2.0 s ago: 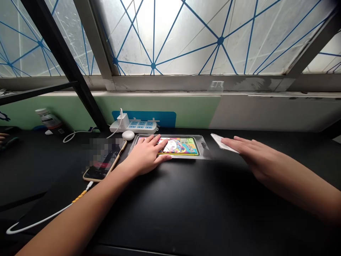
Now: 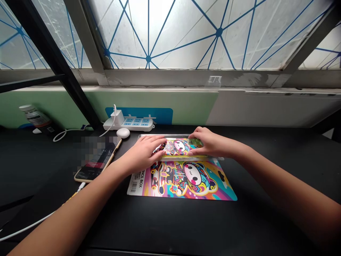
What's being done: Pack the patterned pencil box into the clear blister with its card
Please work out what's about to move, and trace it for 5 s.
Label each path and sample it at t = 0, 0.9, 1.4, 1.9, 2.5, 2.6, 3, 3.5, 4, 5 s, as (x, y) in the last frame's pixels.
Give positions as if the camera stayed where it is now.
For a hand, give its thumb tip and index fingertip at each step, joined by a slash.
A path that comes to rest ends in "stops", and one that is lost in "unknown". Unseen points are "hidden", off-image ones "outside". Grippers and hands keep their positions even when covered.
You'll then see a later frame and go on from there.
patterned pencil box: (178, 146) (188, 173) (187, 183) (192, 185) (193, 181) (191, 181) (192, 183) (183, 182) (183, 180) (187, 181)
left hand: (165, 151)/(169, 142) (156, 180)/(170, 174) (152, 204)/(157, 168) (152, 202)/(147, 156) (154, 197)/(148, 162) (154, 195)/(151, 169) (155, 188)/(154, 186) (157, 212)/(152, 160) (156, 202)/(152, 161) (137, 179)/(148, 162)
right hand: (188, 155)/(188, 142) (225, 180)/(217, 176) (219, 205)/(218, 178) (225, 162)/(220, 167) (234, 196)/(225, 167) (228, 195)/(221, 174) (223, 174)/(218, 165) (186, 173)/(186, 170) (180, 161)/(179, 166) (231, 197)/(221, 165)

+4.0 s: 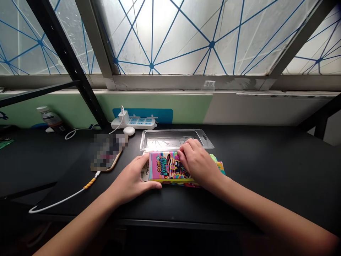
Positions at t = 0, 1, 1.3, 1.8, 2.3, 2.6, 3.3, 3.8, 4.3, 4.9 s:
patterned pencil box: (183, 167) (186, 169) (185, 168) (180, 136) (174, 140) (176, 141) (172, 140) (172, 140) (166, 150) (169, 150)
clear plastic blister: (176, 140) (176, 140) (176, 140) (176, 140) (176, 140) (176, 140) (173, 140) (172, 139) (167, 148) (172, 149)
printed backing card: (186, 185) (186, 185) (186, 185) (186, 185) (186, 185) (186, 185) (188, 175) (202, 183) (223, 158) (227, 157)
left hand: (161, 183)/(157, 153) (146, 164)/(153, 153) (153, 177)/(149, 148) (163, 147)/(149, 119) (161, 143)/(154, 130) (162, 143)/(158, 133) (168, 142)/(163, 139) (166, 144)/(165, 136) (168, 150)/(164, 148) (169, 150)/(166, 145)
right hand: (179, 150)/(179, 155) (221, 179)/(214, 155) (216, 181)/(214, 155) (209, 149)/(209, 132) (196, 147)/(194, 136) (198, 152)/(194, 145) (185, 178)/(180, 161) (192, 162)/(201, 161) (211, 144)/(213, 147) (211, 144)/(214, 147)

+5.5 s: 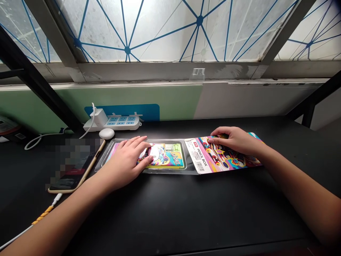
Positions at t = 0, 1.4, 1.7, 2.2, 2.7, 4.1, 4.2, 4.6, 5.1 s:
patterned pencil box: (155, 155) (162, 164) (136, 166) hidden hidden hidden hidden (162, 143) (164, 153)
clear plastic blister: (153, 156) (155, 164) (109, 172) hidden hidden hidden hidden (161, 143) (164, 151)
printed backing card: (225, 153) (216, 162) (187, 163) (180, 164) (181, 165) (175, 159) (172, 154) (163, 155) (166, 160)
left hand: (152, 156)/(151, 148) (110, 133)/(134, 130) (109, 134)/(133, 130) (133, 152)/(134, 134) (137, 145)/(135, 134) (130, 131)/(137, 135) (125, 128)/(135, 133) (99, 125)/(122, 148) (126, 136)/(135, 149)
right hand: (207, 139)/(210, 140) (195, 151)/(192, 143) (161, 154)/(164, 148) (179, 146)/(180, 141) (188, 147)/(189, 149) (194, 141)/(199, 141) (197, 142)/(201, 140) (197, 147)/(203, 147) (200, 154)/(193, 146)

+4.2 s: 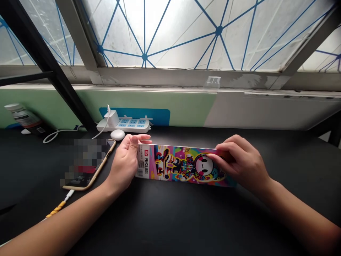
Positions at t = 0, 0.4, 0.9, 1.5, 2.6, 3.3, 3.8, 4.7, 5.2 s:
patterned pencil box: hidden (176, 153) (177, 162) (177, 164) (181, 161) (175, 159) (181, 160) hidden hidden
clear plastic blister: hidden (177, 154) (179, 163) (179, 165) (182, 163) (177, 160) (182, 159) hidden hidden
printed backing card: (184, 164) (176, 165) (178, 170) (180, 182) (181, 180) (178, 142) (182, 143) (192, 160) (189, 162)
left hand: (139, 134)/(147, 138) (118, 130)/(136, 154) (142, 143)/(148, 156) (164, 180)/(166, 153) (161, 174)/(169, 147) (156, 147)/(145, 127) (158, 154)/(147, 126) (162, 174)/(163, 169) (149, 151)/(147, 140)
right hand: (210, 153)/(216, 153) (211, 160)/(218, 161) (214, 167)/(207, 158) (207, 180)/(186, 163) (201, 180)/(193, 150) (200, 180)/(202, 149) (201, 167)/(206, 148) (203, 169)/(194, 163) (193, 181)/(183, 161)

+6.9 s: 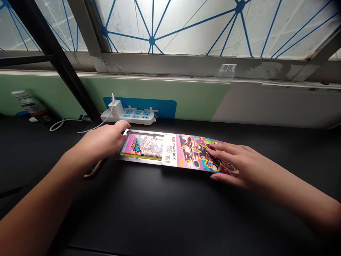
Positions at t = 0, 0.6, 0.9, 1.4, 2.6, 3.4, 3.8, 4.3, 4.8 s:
patterned pencil box: (149, 147) (164, 147) (167, 148) (168, 149) (171, 142) (187, 147) (189, 147) (189, 146) (186, 148)
clear plastic blister: (150, 149) (164, 149) (168, 149) (169, 150) (174, 143) (191, 148) stops
printed backing card: (208, 154) (215, 153) (222, 154) (245, 160) (201, 186) (196, 184) (192, 184) (191, 182) (189, 180)
left hand: (131, 136)/(132, 130) (163, 151)/(164, 138) (164, 150)/(166, 138) (167, 153)/(168, 138) (155, 139)/(160, 131) (168, 157)/(173, 146) (166, 157)/(172, 145) (166, 160)/(172, 145) (164, 161)/(172, 146)
right hand: (213, 172)/(206, 151) (205, 174)/(193, 152) (209, 174)/(200, 151) (211, 167)/(193, 155) (152, 205)/(149, 200) (153, 204)/(151, 201) (153, 213)/(146, 207) (155, 199)/(145, 196) (153, 197)/(160, 192)

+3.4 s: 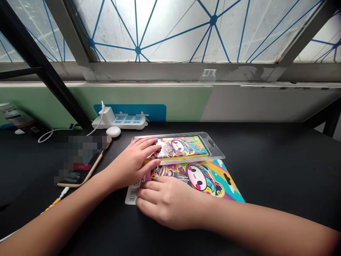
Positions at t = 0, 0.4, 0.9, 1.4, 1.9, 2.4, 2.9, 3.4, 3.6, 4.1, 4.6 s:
patterned pencil box: (176, 148) (177, 149) (178, 148) (175, 149) (171, 149) (171, 149) (170, 148) (165, 146) (167, 140) (193, 185) (183, 189)
clear plastic blister: (179, 149) (180, 149) (180, 148) (178, 150) (174, 151) (174, 152) (172, 149) stops
printed backing card: (185, 183) (182, 184) (181, 181) stops
left hand: (158, 160)/(163, 148) (156, 160)/(162, 148) (156, 162)/(162, 148) (155, 164)/(162, 148) (157, 168)/(162, 148) (157, 159)/(158, 141) (152, 150)/(152, 129) (152, 147)/(147, 130) (150, 147)/(146, 135) (168, 198)/(172, 185) (153, 201)/(165, 195)
right hand: (144, 206)/(143, 204) (144, 215)/(138, 210) (146, 201)/(137, 200) (144, 199)/(151, 194) (184, 146)/(187, 144) (187, 158)/(186, 142) (189, 157)/(191, 141) (187, 147)/(187, 138) (192, 139)/(188, 130) (239, 199)/(235, 185) (228, 203)/(216, 188)

